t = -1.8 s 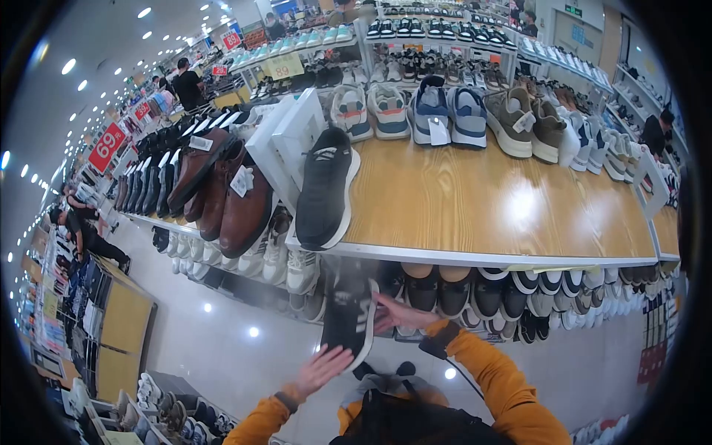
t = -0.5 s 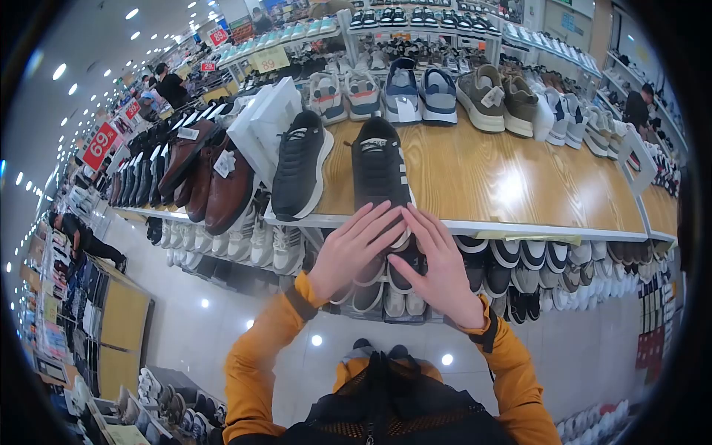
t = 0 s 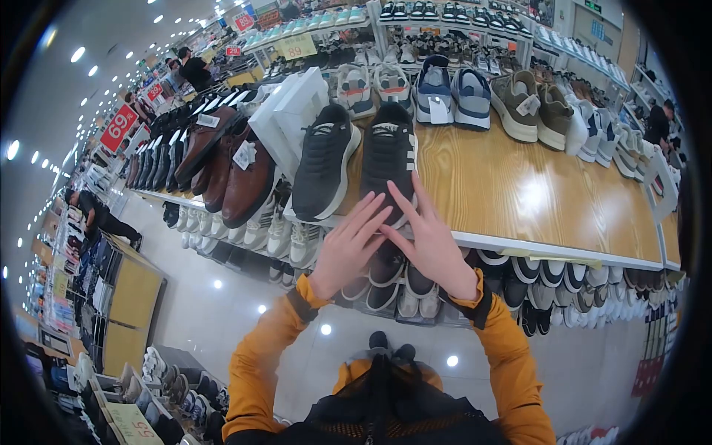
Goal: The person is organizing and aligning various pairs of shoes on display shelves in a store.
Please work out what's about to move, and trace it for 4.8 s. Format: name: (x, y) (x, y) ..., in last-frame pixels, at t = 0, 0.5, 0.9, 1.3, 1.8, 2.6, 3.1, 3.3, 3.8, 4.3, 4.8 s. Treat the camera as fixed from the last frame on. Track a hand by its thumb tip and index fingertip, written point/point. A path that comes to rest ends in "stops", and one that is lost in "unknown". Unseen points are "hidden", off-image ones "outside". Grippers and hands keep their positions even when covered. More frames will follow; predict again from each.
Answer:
black sneaker with white side stripes: (389, 162) (375, 155) stops
white sneaker with tan toe: hidden hidden hidden hidden hidden (395, 272) (389, 334) (405, 327) (447, 242) (438, 185) (440, 179)
left hand: (381, 239)/(389, 208) (329, 204)/(326, 180) (326, 211)/(322, 184) (339, 267)/(341, 256) (392, 257)/(401, 254) (390, 297)/(387, 279) (351, 383)/(355, 351) (358, 387)/(365, 346) (426, 306)/(426, 281) (440, 253)/(406, 219) (438, 263)/(415, 240)
right hand: (383, 237)/(396, 185) (356, 223)/(366, 177) (349, 212)/(352, 167) (348, 227)/(348, 190) (424, 268)/(430, 265) (404, 281)/(409, 262) (377, 368)/(391, 333) (384, 371)/(407, 326) (466, 243)/(490, 195) (459, 224)/(469, 175) (470, 249)/(474, 209)

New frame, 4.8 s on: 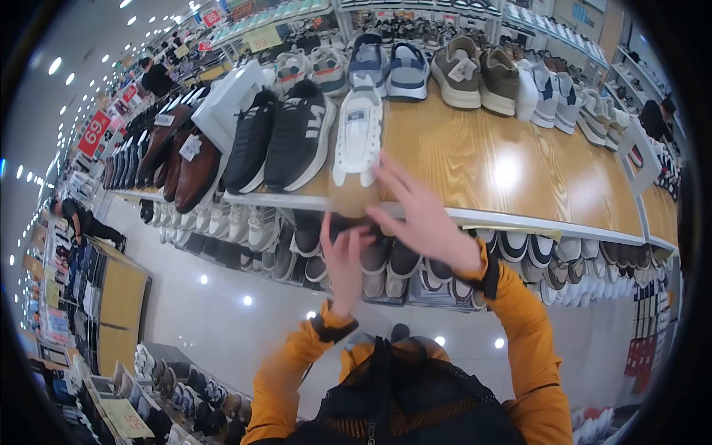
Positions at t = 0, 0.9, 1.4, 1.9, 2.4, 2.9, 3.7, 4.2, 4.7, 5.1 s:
white sneaker with tan toe and tag: hidden (385, 248) (385, 293) (413, 267) (434, 201) (416, 158) (406, 149) stops
left hand: (358, 234)/(336, 212) (376, 261)/(371, 247) (361, 340)/(362, 315) (369, 345)/(380, 308) (413, 265)/(410, 245) (371, 216)/(373, 185) (365, 212)/(359, 188) (353, 206)/(351, 181) (375, 245)/(375, 229) (374, 291)/(379, 284)
right hand: (378, 216)/(378, 175) (390, 252)/(396, 236) (382, 332)/(382, 302) (397, 340)/(419, 291) (415, 291)/(445, 236) (418, 236)/(421, 190) (402, 216)/(401, 180) (400, 214)/(403, 178) (400, 226)/(407, 187) (435, 283)/(448, 261)

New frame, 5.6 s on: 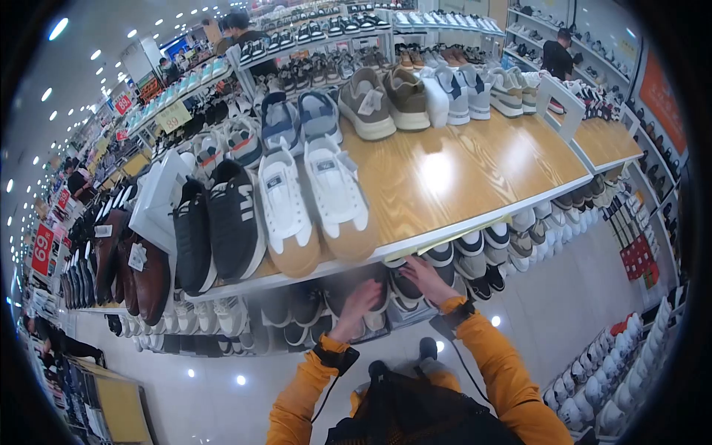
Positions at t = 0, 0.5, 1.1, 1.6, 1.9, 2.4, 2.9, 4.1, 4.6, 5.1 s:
charcoal and white sneaker: hidden hidden (391, 321) (368, 393) (369, 410) (428, 354) (443, 231) (396, 178) stops
left hand: (370, 289)/(372, 280) (380, 273)/(381, 264) (399, 336)/(375, 322) (379, 422)/(355, 403) (375, 442)/(352, 415) (423, 404)/(397, 362) (456, 282)/(423, 268) (423, 253)/(434, 223) (434, 298)/(430, 280) (432, 256)/(418, 247)
right hand: (406, 256)/(400, 257) (404, 264)/(402, 257) (420, 331)/(408, 316) (382, 383)/(381, 363) (370, 387)/(365, 358) (456, 343)/(453, 308) (480, 319)/(480, 274) (431, 244)/(428, 201) (460, 275)/(462, 257) (450, 255)/(453, 233)

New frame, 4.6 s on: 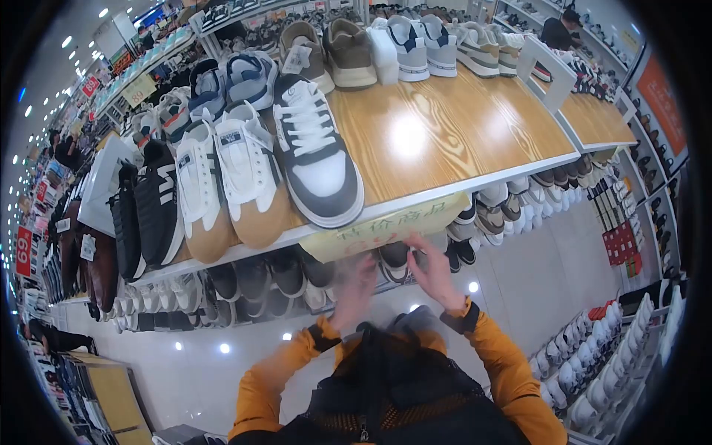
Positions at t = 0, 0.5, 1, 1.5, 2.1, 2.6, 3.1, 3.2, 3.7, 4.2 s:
charcoal and white sneaker with barcode tag: hidden (392, 235) (400, 261) (401, 316) (374, 372) (447, 281) (434, 179) (426, 167) (396, 140) (380, 136)
left hand: (377, 279)/(374, 259) (381, 231)/(367, 219) (397, 265)/(384, 253) (403, 345)/(381, 327) (372, 411)/(352, 383) (434, 358)/(409, 315) (470, 235)/(415, 213) (465, 223)/(407, 204) (431, 206)/(386, 184) (404, 200)/(363, 177)
right hand: (406, 258)/(408, 237) (398, 232)/(403, 205) (408, 268)/(411, 218) (414, 325)/(412, 287) (389, 363)/(392, 325) (483, 327)/(513, 271) (478, 267)/(483, 224) (472, 251)/(476, 209) (436, 215)/(436, 173) (419, 208)/(418, 164)

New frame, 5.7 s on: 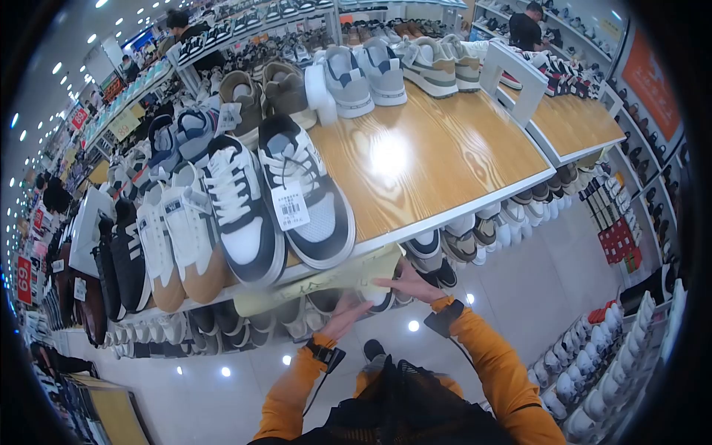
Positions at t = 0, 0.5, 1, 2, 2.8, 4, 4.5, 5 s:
grey and white sneaker: (378, 294) (412, 332) (490, 327) (397, 175) (379, 166) stops
grey and white sneaker with side tag: (424, 244) (424, 244) (424, 244) (424, 244) (424, 244) (417, 266) (493, 313) (523, 254)
left hand: (370, 304)/(361, 283) (404, 372)/(392, 356) (474, 379)/(451, 355) (418, 242)/(423, 238) (418, 286)/(423, 280) (420, 300)/(409, 287) (486, 352)/(461, 342) (516, 319)/(488, 300)
right hand: (376, 281)/(386, 259) (434, 308)/(431, 292) (516, 303)/(514, 267) (443, 250)/(441, 200) (435, 281)/(435, 261) (445, 285)/(440, 255) (512, 296)/(501, 265) (558, 275)/(562, 225)

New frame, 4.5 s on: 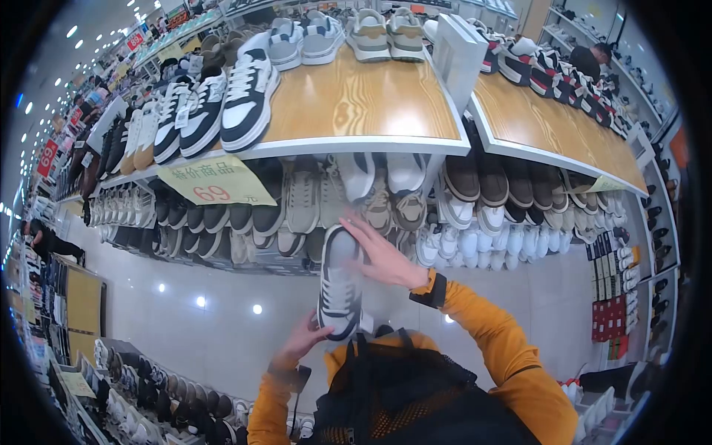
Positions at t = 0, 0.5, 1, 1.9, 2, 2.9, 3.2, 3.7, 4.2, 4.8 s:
grey and white sneaker with side tag: (340, 283) (334, 200) (309, 114) (292, 94) stops
cream sneaker with orange heel: (356, 176) hidden hidden (351, 185) (356, 196) (357, 214) (382, 255) (408, 220) (370, 110) (351, 86)
left hand: (330, 327)/(323, 308) (314, 277)/(307, 248) (274, 155)/(302, 156) (333, 204)/(348, 208) (341, 199)/(354, 203) (354, 251)/(362, 240) (375, 308)/(375, 285) (402, 308)/(390, 263) (364, 174)/(365, 163) (360, 176)/(370, 183)
right hand: (345, 263)/(344, 222) (358, 240)/(362, 166) (315, 181)/(317, 114) (339, 197)/(355, 182) (352, 192)/(372, 187) (367, 254)/(379, 235) (391, 315)/(396, 285) (422, 316)/(434, 260) (394, 172)/(409, 139) (382, 159)/(389, 140)

